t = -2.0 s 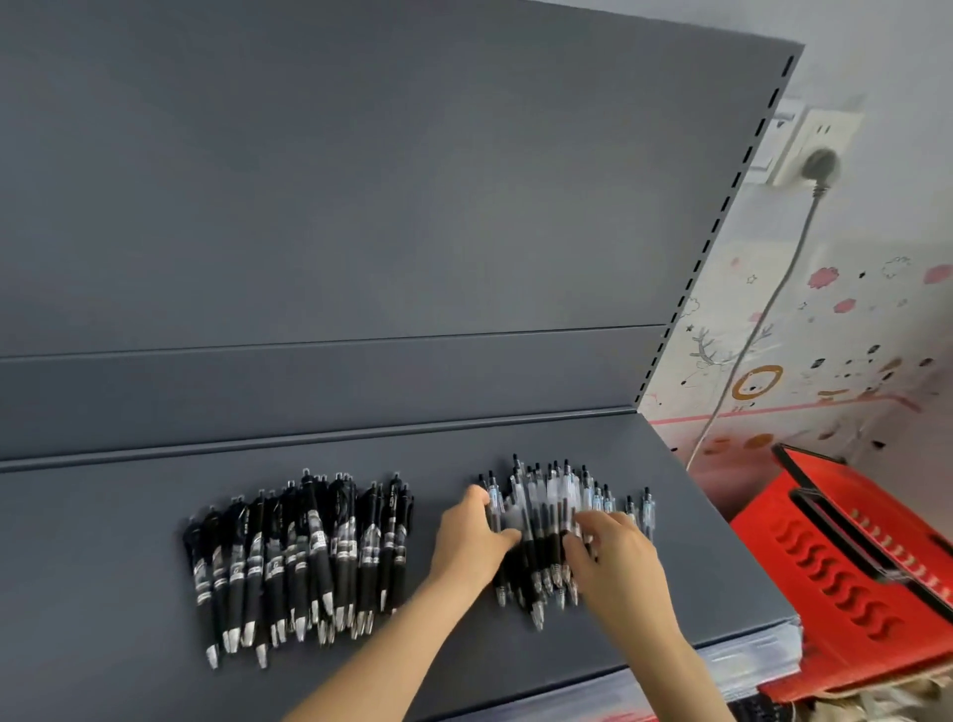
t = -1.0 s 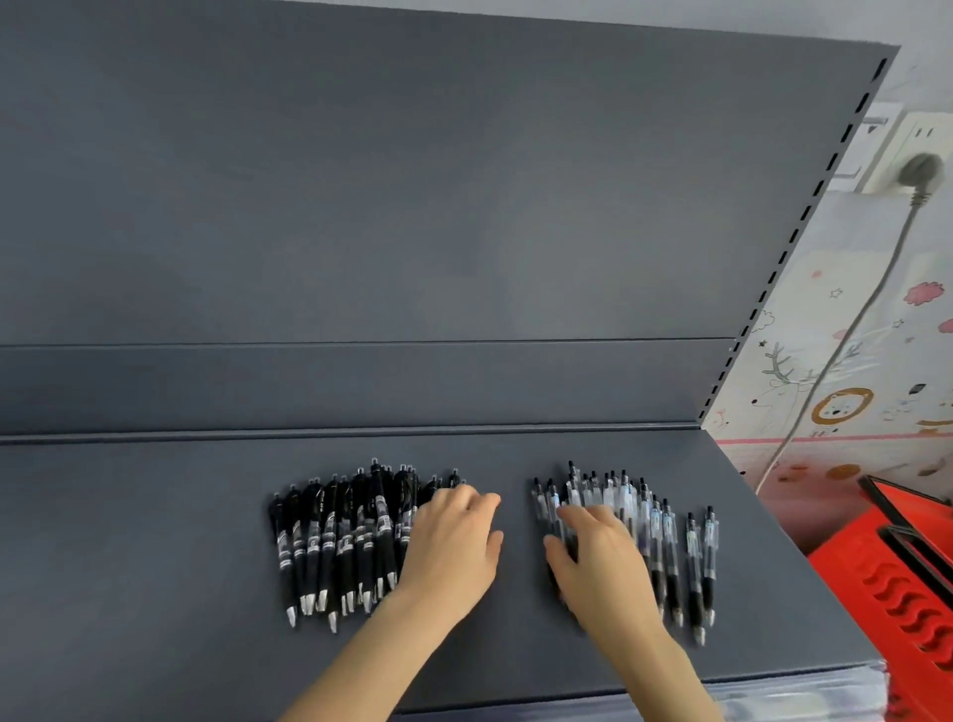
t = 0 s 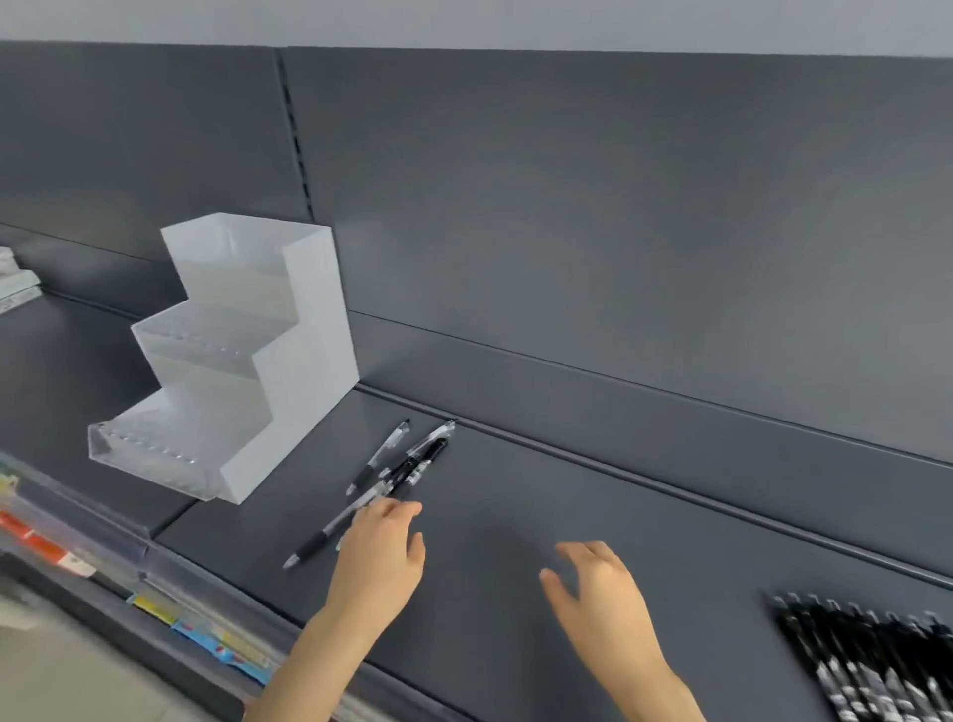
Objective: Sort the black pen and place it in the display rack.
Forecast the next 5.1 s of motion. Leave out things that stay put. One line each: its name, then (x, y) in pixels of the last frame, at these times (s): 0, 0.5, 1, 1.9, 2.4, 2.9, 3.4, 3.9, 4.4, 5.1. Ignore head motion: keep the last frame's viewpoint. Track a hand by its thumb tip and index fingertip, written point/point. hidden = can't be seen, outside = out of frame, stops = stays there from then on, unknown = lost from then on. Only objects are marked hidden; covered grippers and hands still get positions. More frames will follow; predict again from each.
black pen: (421, 466) (421, 466) (453, 509) (415, 445) (478, 519) (711, 604) outside outside outside outside
black pen: (384, 488) (384, 488) (357, 460) (387, 440) (423, 462) (623, 513) outside outside outside (888, 617)
transparent pen: (418, 447) (418, 447) (418, 447) (425, 440) (475, 491) (710, 567) outside outside hidden hidden
transparent pen: (378, 457) (378, 457) (380, 436) (392, 440) (432, 481) (641, 550) outside outside outside (919, 649)
transparent pen: (337, 524) (337, 524) (340, 490) (379, 441) (417, 469) (631, 539) outside outside outside outside
left hand: (416, 518)/(419, 487) (369, 499)/(357, 483) (365, 468)/(360, 487) (370, 453)/(369, 450) (428, 469)/(440, 469) (650, 549)/(663, 537) outside outside outside outside
right hand: (544, 554)/(552, 523) (427, 501)/(437, 491) (451, 491)/(452, 483) (411, 448)/(432, 446) (473, 506)/(465, 503) (684, 580)/(678, 571) outside outside outside outside

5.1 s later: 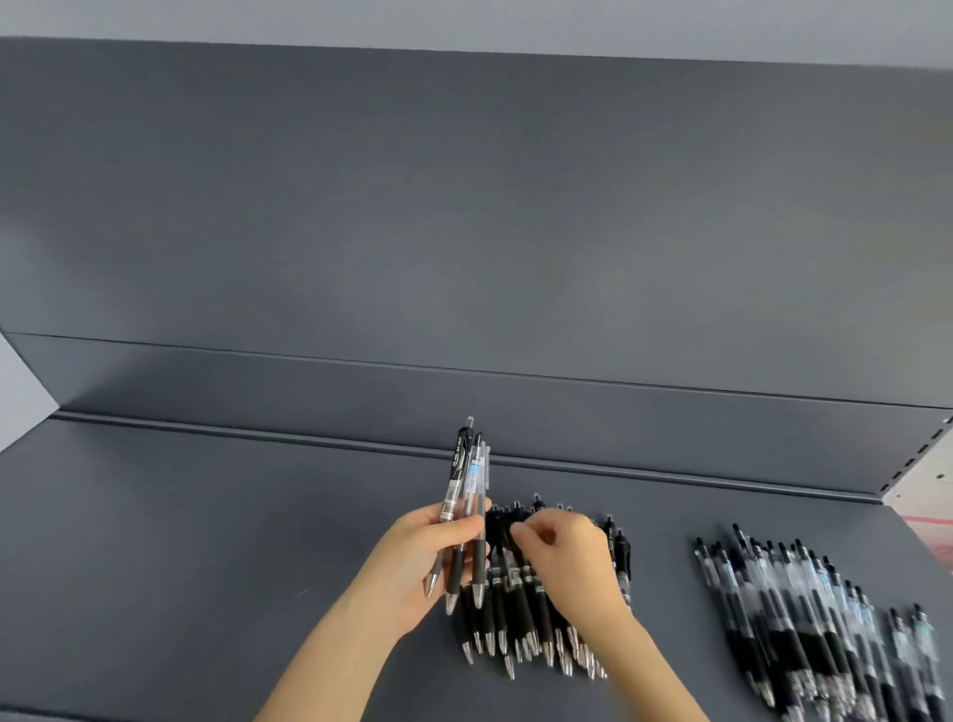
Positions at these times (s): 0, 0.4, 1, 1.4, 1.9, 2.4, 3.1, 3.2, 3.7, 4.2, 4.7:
black pen: (450, 506) (576, 520) (710, 556) (740, 570) (809, 589) (739, 576) (563, 552) (507, 555) (484, 579) hidden hidden
transparent pen: (481, 524) (608, 548) (803, 608) (879, 669) hidden hidden hidden hidden hidden hidden hidden
transparent pen: (465, 524) (589, 545) (730, 576) (762, 599) (839, 613) (919, 693) hidden hidden hidden hidden hidden
left hand: (485, 525)/(499, 509) (614, 553)/(625, 544) (736, 583)/(762, 578) (782, 611)/(789, 599) (845, 637)/(856, 631) (742, 570)/(773, 591) (570, 550)/(573, 530) (515, 550)/(508, 528) (501, 544)/(477, 531) (517, 553)/(483, 550) (494, 559)/(486, 562)
right hand: (515, 521)/(526, 551) (599, 527)/(604, 552) (793, 593)/(774, 591) (867, 633)/(873, 661) (826, 586)/(823, 624) (892, 657)/(917, 676) (693, 572)/(676, 565) (660, 569)/(647, 569) (608, 571)/(594, 574) (561, 552)/(581, 561) (568, 572)/(603, 581)

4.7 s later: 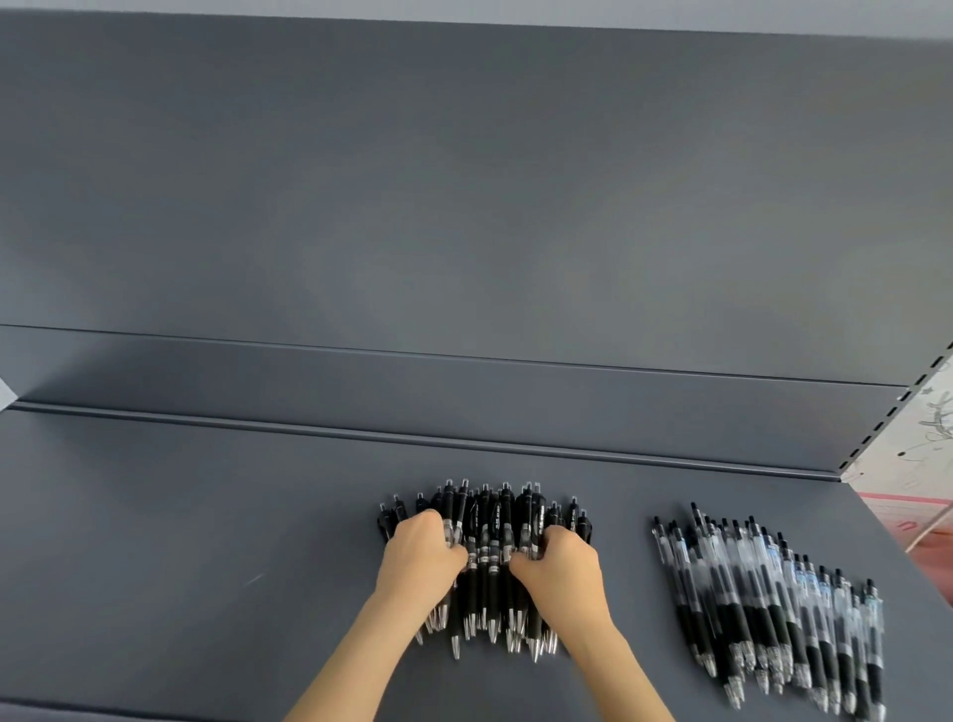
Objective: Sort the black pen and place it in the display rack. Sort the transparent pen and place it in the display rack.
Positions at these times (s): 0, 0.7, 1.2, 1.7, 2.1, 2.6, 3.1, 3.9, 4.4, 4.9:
black pen: hidden (482, 587) (71, 657) outside outside outside outside outside outside outside
black pen: hidden (472, 566) (80, 625) outside outside outside outside outside outside outside
black pen: hidden (345, 584) outside outside outside outside outside outside outside outside
black pen: hidden (361, 566) outside outside outside outside outside outside outside outside
left hand: (450, 540)/(438, 543) (360, 563)/(375, 550) outside outside outside outside outside outside outside outside
right hand: (521, 551)/(551, 558) (469, 557)/(494, 571) (89, 619)/(83, 633) outside outside outside outside outside outside outside

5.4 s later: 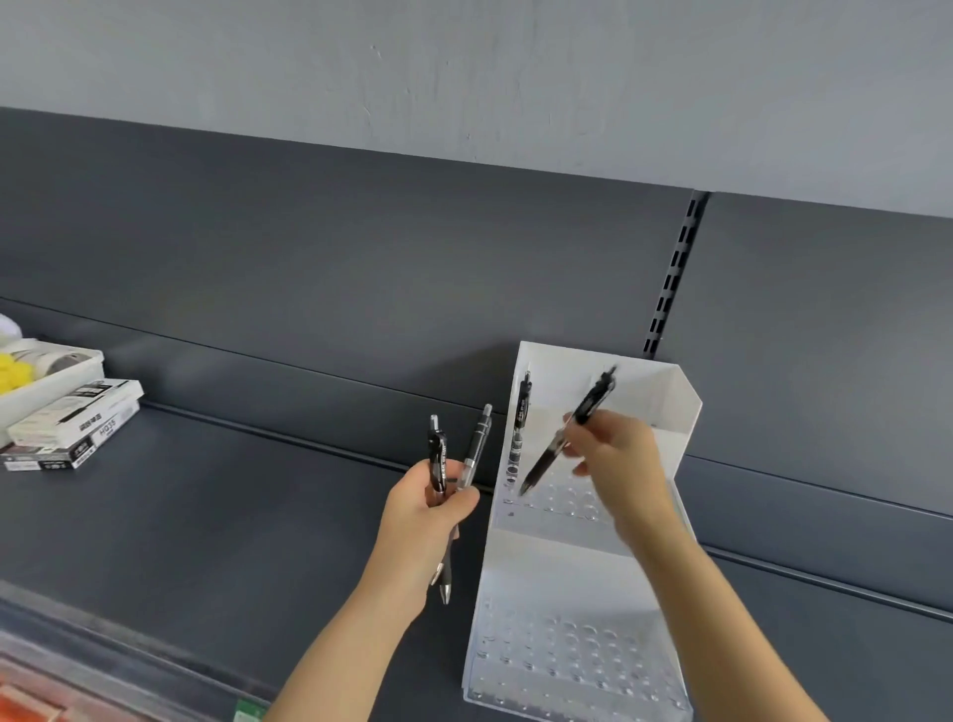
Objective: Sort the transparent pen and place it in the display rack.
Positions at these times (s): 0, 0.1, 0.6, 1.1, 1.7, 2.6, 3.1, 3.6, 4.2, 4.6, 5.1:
black pen: (567, 432) (587, 403) (545, 415) (535, 429) stops
black pen: (463, 488) (455, 486) (455, 493) (453, 498) (465, 490) (600, 406) (556, 434) stops
black pen: (441, 509) (433, 510) (432, 520) (430, 525) (441, 516) (464, 507) (479, 492) (489, 500) (505, 505) (521, 512) (612, 408)
left hand: (472, 487)/(474, 469) (464, 485)/(467, 469) (459, 491)/(467, 479) (455, 497)/(464, 486) (468, 489)/(476, 480) (470, 493)/(482, 477) (482, 480)/(503, 473) (496, 479)/(519, 467) (514, 491)/(525, 479) (528, 496)/(539, 489) (487, 513)/(474, 472)
right hand: (569, 426)/(557, 437) (591, 403)/(575, 407) (553, 412)/(546, 424) (548, 428)/(543, 444) (550, 433)/(551, 442) (609, 390)/(603, 397) (557, 417)/(567, 422) (555, 426)/(564, 427) (575, 467)/(561, 481) (529, 466)/(530, 492) (628, 388)/(625, 407)

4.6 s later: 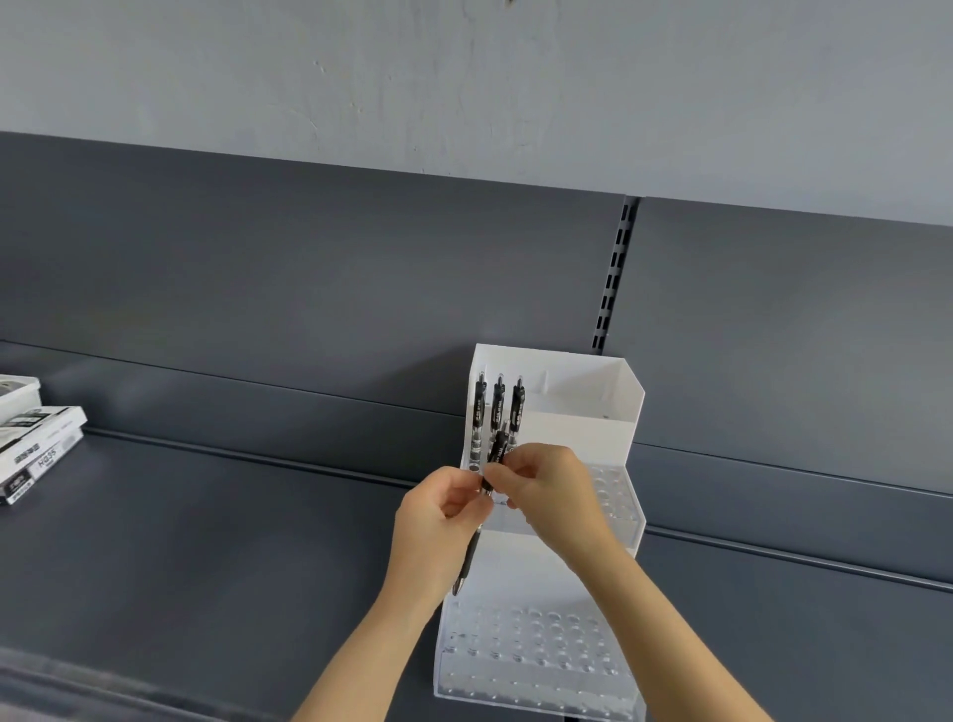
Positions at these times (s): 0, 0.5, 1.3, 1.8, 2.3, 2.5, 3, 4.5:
black pen: (479, 506) (562, 402) (533, 432) stops
left hand: (486, 491)/(496, 482) (449, 511)/(436, 473) (456, 516)/(446, 475) (607, 567)/(595, 520) outside/(944, 699) outside outside outside
right hand: (486, 462)/(488, 486) (576, 382)/(574, 400) (536, 422)/(540, 416) (745, 589)/(746, 553) outside outside outside outside

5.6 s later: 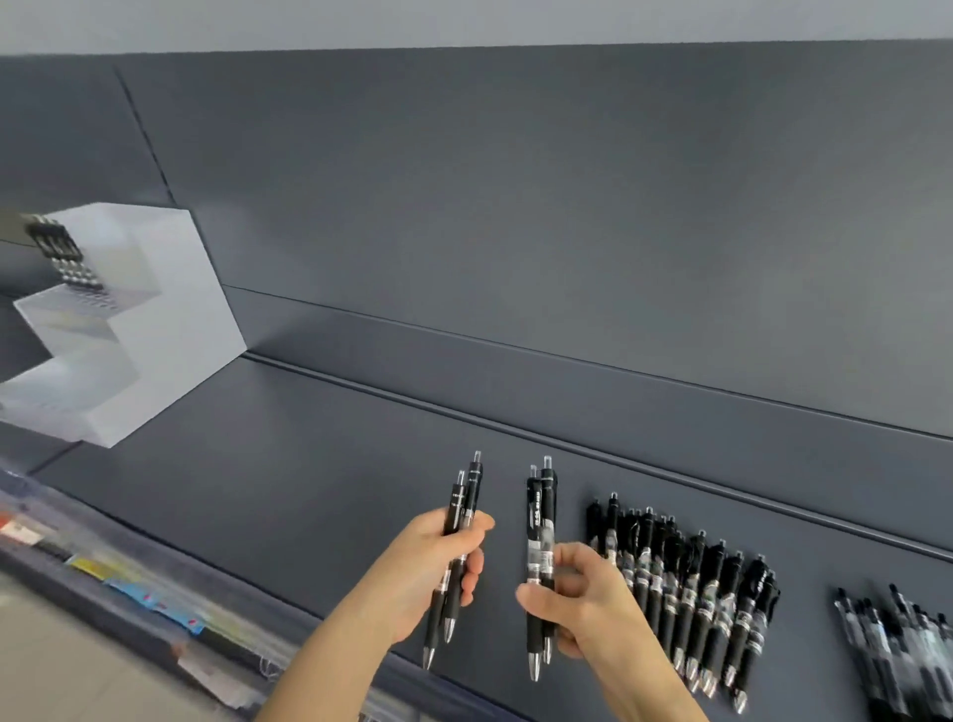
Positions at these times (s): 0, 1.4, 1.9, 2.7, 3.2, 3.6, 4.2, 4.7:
black pen: (535, 573) (9, 394) (43, 300) (99, 264) (97, 264) (63, 260) stops
black pen: (548, 558) outside outside outside outside outside (77, 256) (119, 260)
pair of black pens: (453, 558) outside outside outside outside outside outside outside
left hand: (482, 528)/(498, 528) outside outside/(1, 337) outside outside outside outside outside
right hand: (511, 589)/(529, 570) (8, 411)/(12, 404) (48, 309)/(37, 312) (96, 267)/(110, 275) (105, 276)/(97, 291) outside (72, 270)/(79, 262) (112, 268)/(124, 268)

